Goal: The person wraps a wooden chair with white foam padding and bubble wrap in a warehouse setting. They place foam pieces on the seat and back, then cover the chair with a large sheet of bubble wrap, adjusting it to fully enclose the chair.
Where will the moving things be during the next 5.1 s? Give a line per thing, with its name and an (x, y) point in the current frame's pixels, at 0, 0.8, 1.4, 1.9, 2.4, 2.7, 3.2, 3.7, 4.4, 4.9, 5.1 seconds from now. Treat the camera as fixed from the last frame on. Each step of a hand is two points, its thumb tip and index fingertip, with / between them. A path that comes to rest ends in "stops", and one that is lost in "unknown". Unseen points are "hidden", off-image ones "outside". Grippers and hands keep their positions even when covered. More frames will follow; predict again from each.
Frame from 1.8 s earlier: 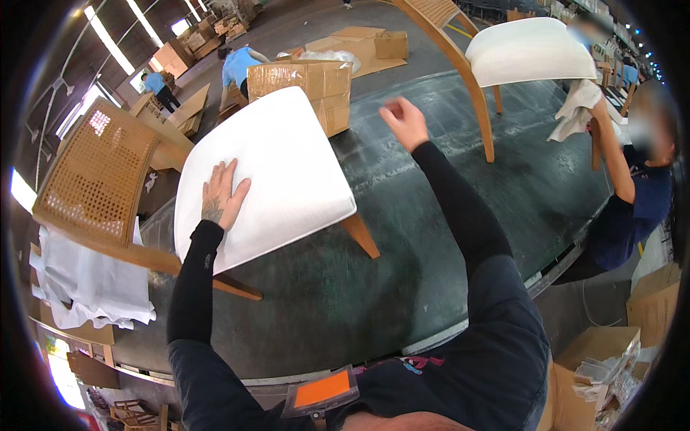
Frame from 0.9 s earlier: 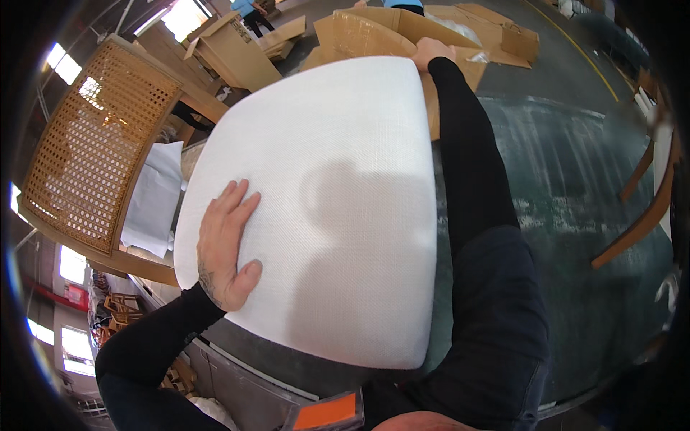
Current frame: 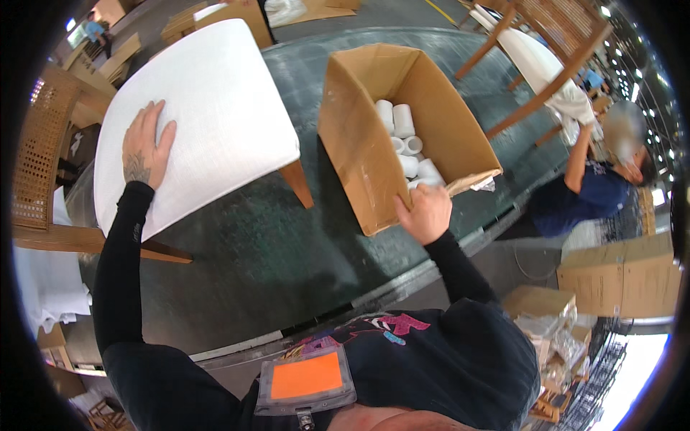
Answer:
open cardboard box of foam sleeves: (399, 140) (395, 227) (403, 204) (393, 190) (375, 193) (373, 199) (374, 205) (376, 193) (374, 176) (368, 181) (375, 178)
left hand: (169, 124)/(157, 102) (239, 245)/(229, 217) (226, 385)/(226, 387) (240, 355)/(236, 353) (223, 345)/(201, 327) (223, 345)/(205, 323) (222, 352)/(202, 325) (225, 352)/(204, 328) (247, 352)/(220, 335) (256, 348)/(228, 335) (257, 347)/(227, 334)
right hand: (395, 196)/(410, 202) (375, 248)/(390, 250) (354, 218)/(366, 200) (350, 208)/(360, 194) (367, 203)/(371, 187) (375, 203)/(378, 188) (357, 204)/(364, 191) (340, 191)/(363, 164) (326, 142)/(339, 138) (329, 141)/(337, 133) (327, 142)/(336, 133)

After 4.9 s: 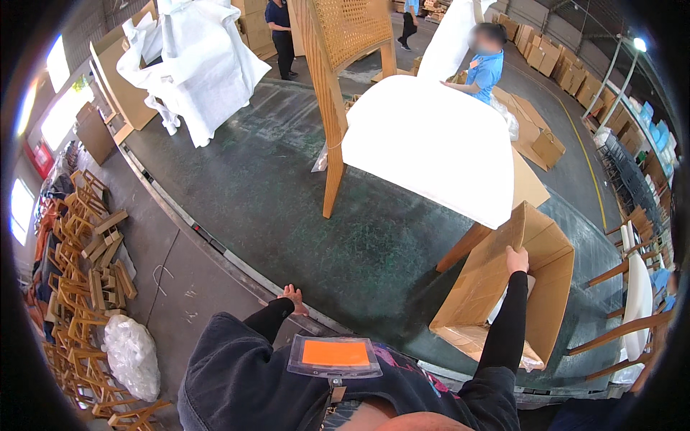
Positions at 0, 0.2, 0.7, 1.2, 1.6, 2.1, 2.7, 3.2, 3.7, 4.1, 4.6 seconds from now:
left hand: (312, 318)/(300, 289) (314, 318)/(301, 287) (314, 318)/(301, 286) (314, 317)/(302, 288) (313, 316)/(300, 289) (314, 316)/(300, 289) (314, 317)/(300, 286) (299, 298)/(298, 276) (294, 288)/(290, 273) (301, 292)/(290, 274) (301, 287)/(288, 275)

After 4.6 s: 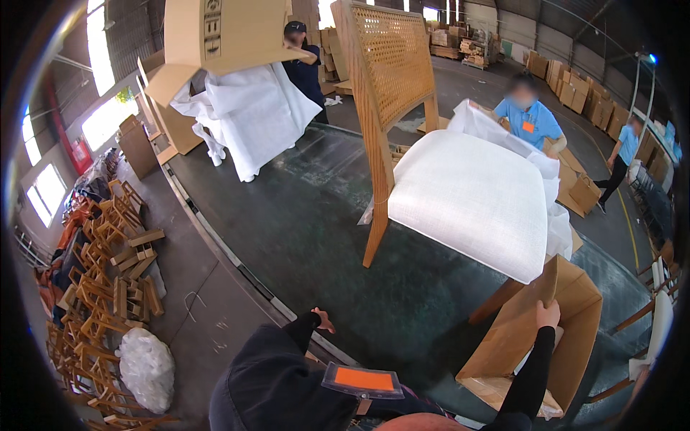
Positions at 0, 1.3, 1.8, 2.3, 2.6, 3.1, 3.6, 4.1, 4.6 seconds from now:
large white wrapping cover: (512, 145) (512, 145) (479, 67) (456, 76) (430, 119) (425, 180) (411, 177) (439, 154) (461, 148)
left hand: (340, 337)/(326, 323) (366, 9)/(358, 1) (341, 4)/outside (290, 31)/(287, 23) (267, 105)/(271, 88) (305, 202)/(308, 195) (336, 297)/(332, 280) (371, 268)/(372, 272) (361, 262)/(358, 247)
right hand: (540, 301)/(548, 301) (532, 56)/(542, 17) outside (508, 4)/outside (586, 220)/(587, 177) (462, 343)/(468, 335) (419, 375)/(418, 369) (430, 333)/(444, 321) (421, 342)/(422, 334)

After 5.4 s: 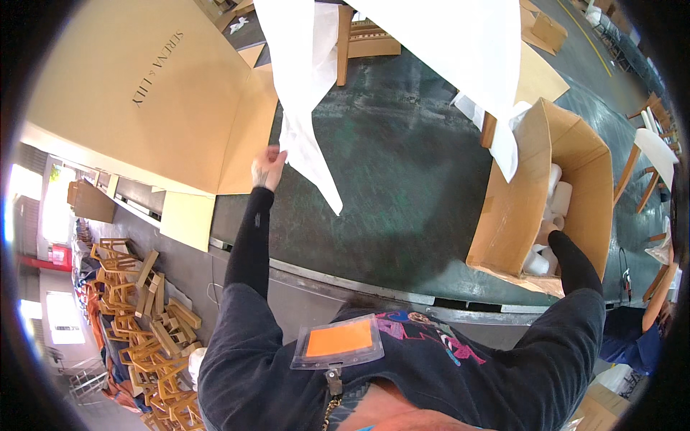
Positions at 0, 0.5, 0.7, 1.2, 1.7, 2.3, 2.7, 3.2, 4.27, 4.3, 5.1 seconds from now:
wooden chair with cane back and white seat: (404, 22) (402, 42) (409, 35) (402, 34) (394, 31) (384, 27) (379, 25) (374, 21) (425, 14) (419, 15) (457, 33)
large white wrapping cover: (415, 22) (453, 53) (466, 45) (452, 44) (438, 40) (422, 37) (413, 36) (382, 23) (464, 24) (461, 23) (421, 40)
white foam sleeve: hidden (613, 267) (403, 202) (335, 195) (298, 143) (297, 131) (286, 127) stops
left hand: (288, 150)/(280, 147) (312, 44)/(294, 39) (318, 32)/(304, 32) (318, 30)/(305, 24) unknown
right hand: (532, 244)/(546, 227) (605, 276)/(607, 239) (414, 256)/(427, 201) (343, 209)/(343, 192) (288, 148)/(302, 142) (307, 127)/(298, 129) (302, 124)/(286, 123) (515, 237)/(535, 209) (479, 170)/(486, 161) (484, 171)/(490, 165) (410, 160)/(414, 152)

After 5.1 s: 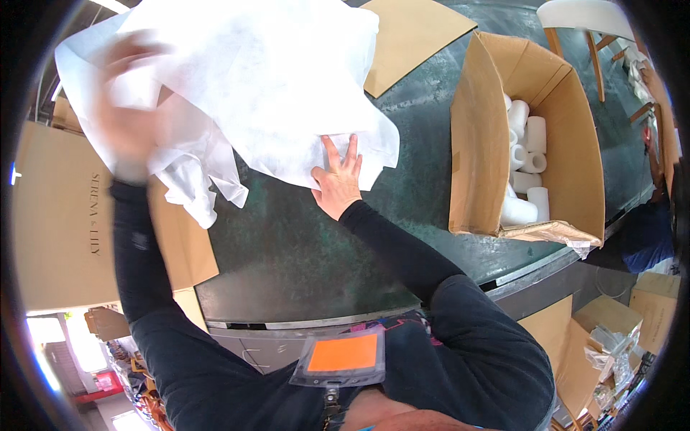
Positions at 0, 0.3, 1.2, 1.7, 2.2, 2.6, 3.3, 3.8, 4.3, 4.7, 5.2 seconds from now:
wooden chair with cane back and white seat: (232, 75) (196, 100) (198, 84) (185, 103) (182, 89) (178, 93) (172, 88) (177, 160) (136, 202) (154, 177) (131, 279)
open cardboard box of foam sleeves: (523, 142) (523, 142) (523, 142) (523, 142) (523, 142) (523, 142) (523, 142) (477, 100) (410, 42) (447, 64) (447, 64)
large white wrapping cover: (248, 81) (213, 97) (215, 80) (200, 98) (192, 86) (182, 89) (171, 86) (172, 157) (126, 207) (145, 179) (129, 287)
white foam sleeve: (202, 212) (202, 212) (202, 212) (202, 212) (202, 212) (202, 212) (202, 212) (202, 212) (202, 212) (222, 256) hidden
white foam sleeve: hidden hidden (503, 122) (456, 330) (352, 199) (333, 169) (328, 155) (348, 179) (331, 199) (333, 201) hidden
left hand: (169, 119)/(146, 84) (295, 108)/(300, 99) (303, 99)/(297, 98) (302, 94)/(299, 93) (300, 95)/(298, 94) (301, 98)/(298, 96) (301, 105)/(295, 98) (334, 158)/(332, 151) (69, 246)/(62, 283) (62, 202)/(60, 208) (81, 312)/(79, 311)
right hand: (317, 199)/(314, 191) (326, 228)/(325, 210) (494, 134)/(493, 123) (476, 350)/(447, 299) (338, 209)/(349, 185) (317, 171)/(331, 142) (399, 194)/(406, 161) (451, 115)/(440, 102) (270, 32)/(273, 7) (201, 106)/(223, 55) (303, 226)/(306, 172)

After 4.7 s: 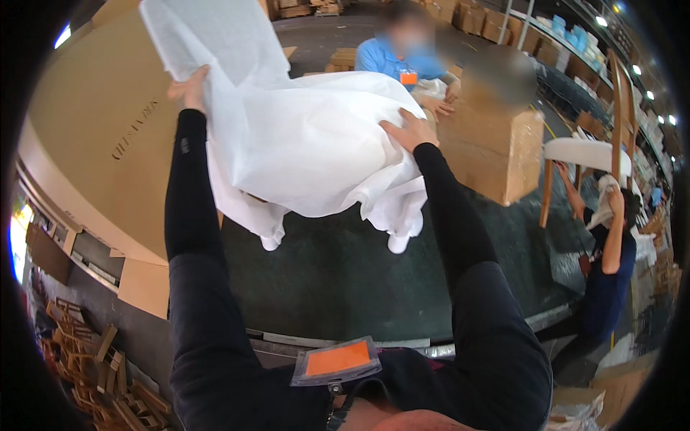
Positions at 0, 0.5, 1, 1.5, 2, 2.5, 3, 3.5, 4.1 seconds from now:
wooden chair with cane back and white seat: (296, 135) (271, 177) (259, 185) (248, 191) (235, 193) (231, 193) (237, 186) (242, 188) (235, 185)
large white wrapping cover: (296, 129) (271, 177) (259, 185) (248, 191) (235, 193) (231, 193) (237, 186) (242, 188) (235, 185)
left hand: (201, 62)/(184, 65) (135, 148)/(122, 149) (106, 205)/(103, 202) (107, 231)/(100, 227) (101, 249)/(98, 242) (102, 246)/(102, 238) (100, 228)/(101, 223) (98, 225)/(97, 220) (95, 230)/(96, 222)
right hand: (378, 125)/(398, 107) (428, 226)/(444, 199) (420, 336)/(435, 308) (414, 332)/(433, 307) unknown

